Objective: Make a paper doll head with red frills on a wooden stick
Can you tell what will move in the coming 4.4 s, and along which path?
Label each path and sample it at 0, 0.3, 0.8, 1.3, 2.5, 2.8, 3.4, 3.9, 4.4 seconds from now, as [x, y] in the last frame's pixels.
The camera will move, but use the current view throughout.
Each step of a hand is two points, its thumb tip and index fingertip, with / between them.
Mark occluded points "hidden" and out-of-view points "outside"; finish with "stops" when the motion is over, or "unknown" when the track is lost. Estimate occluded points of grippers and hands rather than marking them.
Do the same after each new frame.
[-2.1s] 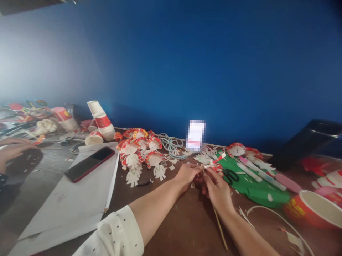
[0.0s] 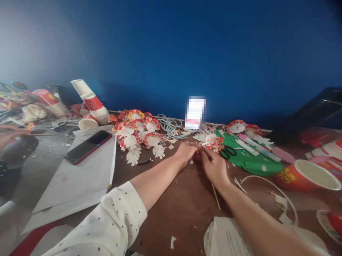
paper doll head with red frills: [214, 143] [214, 143] [213, 143] [214, 141] [211, 140] [211, 139] [210, 139] [207, 137] [206, 138]
right hand: [202, 151]/[198, 146] [201, 150]/[200, 144] [202, 151]/[198, 146] [204, 150]/[198, 148] [201, 150]/[199, 155] [201, 150]/[201, 157] [203, 150]/[200, 156] [201, 151]/[200, 153] [200, 149]/[200, 151]

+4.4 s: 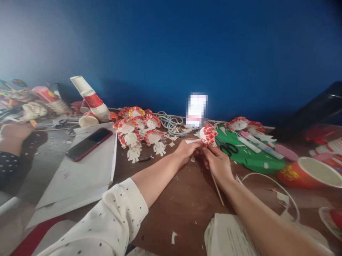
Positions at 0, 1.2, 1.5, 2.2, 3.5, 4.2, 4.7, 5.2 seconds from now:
wooden stick: [213, 176] [220, 171] [213, 177] [217, 173] [216, 173] [219, 179] stops
paper doll head with red frills: [208, 135] [222, 131] [207, 134] [222, 144] [222, 142] [224, 142] [223, 140] [221, 143]
right hand: [201, 146]/[201, 148] [213, 141]/[213, 146] [203, 147]/[203, 142] [207, 145]/[208, 141] [204, 145]/[203, 142] [206, 148]/[203, 143] stops

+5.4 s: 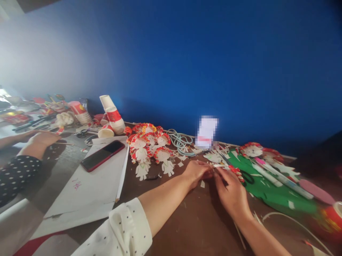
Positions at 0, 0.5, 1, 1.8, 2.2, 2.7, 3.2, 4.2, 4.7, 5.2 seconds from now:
wooden stick: [231, 211] [228, 210] [228, 207] [225, 205] [227, 207] [229, 211] [229, 210] [225, 208] stops
paper doll head with red frills: [234, 173] [229, 171] [231, 171] [227, 167] [225, 166] [227, 166] stops

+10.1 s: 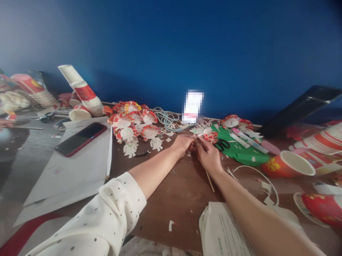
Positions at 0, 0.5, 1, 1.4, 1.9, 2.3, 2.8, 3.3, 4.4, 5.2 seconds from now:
paper doll head with red frills: [209, 136] [209, 135] [213, 133] [211, 131] [210, 131] [208, 130] [197, 135] [210, 133] [207, 133] [204, 130]
left hand: [197, 136]/[196, 140] [200, 135]/[194, 141] [202, 134]/[201, 139] [197, 135]/[199, 138] [199, 135]/[197, 140] [202, 136]/[202, 139] [203, 137]/[199, 136] [200, 135]/[198, 138] [200, 136]/[202, 138] [201, 136]/[199, 139]
right hand: [197, 143]/[195, 136] [198, 142]/[196, 136] [200, 141]/[199, 136] [198, 141]/[196, 135] [198, 141]/[196, 136] [202, 141]/[199, 147] [199, 140]/[196, 137] [198, 140]/[198, 147] [199, 139]/[199, 149] [200, 139]/[199, 143]

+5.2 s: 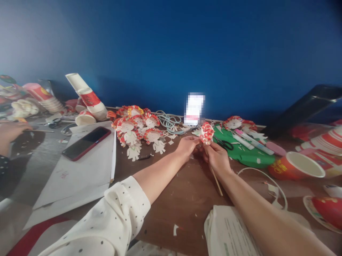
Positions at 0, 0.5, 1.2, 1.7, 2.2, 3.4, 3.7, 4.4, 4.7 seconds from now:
wooden stick: [212, 169] [212, 170] [210, 167] [210, 167] [210, 167] [218, 156] [220, 160] [220, 163] [220, 165]
paper doll head with red frills: [207, 132] [207, 134] [209, 133] [209, 133] [209, 133] [189, 127] [199, 132] [204, 139] [203, 138]
right hand: [203, 142]/[201, 145] [204, 141]/[202, 147] [201, 143]/[203, 146] [201, 144]/[202, 146] [202, 144]/[202, 145] [214, 137]/[220, 126] [208, 138]/[211, 131] [209, 141]/[208, 137] [207, 141]/[208, 138]

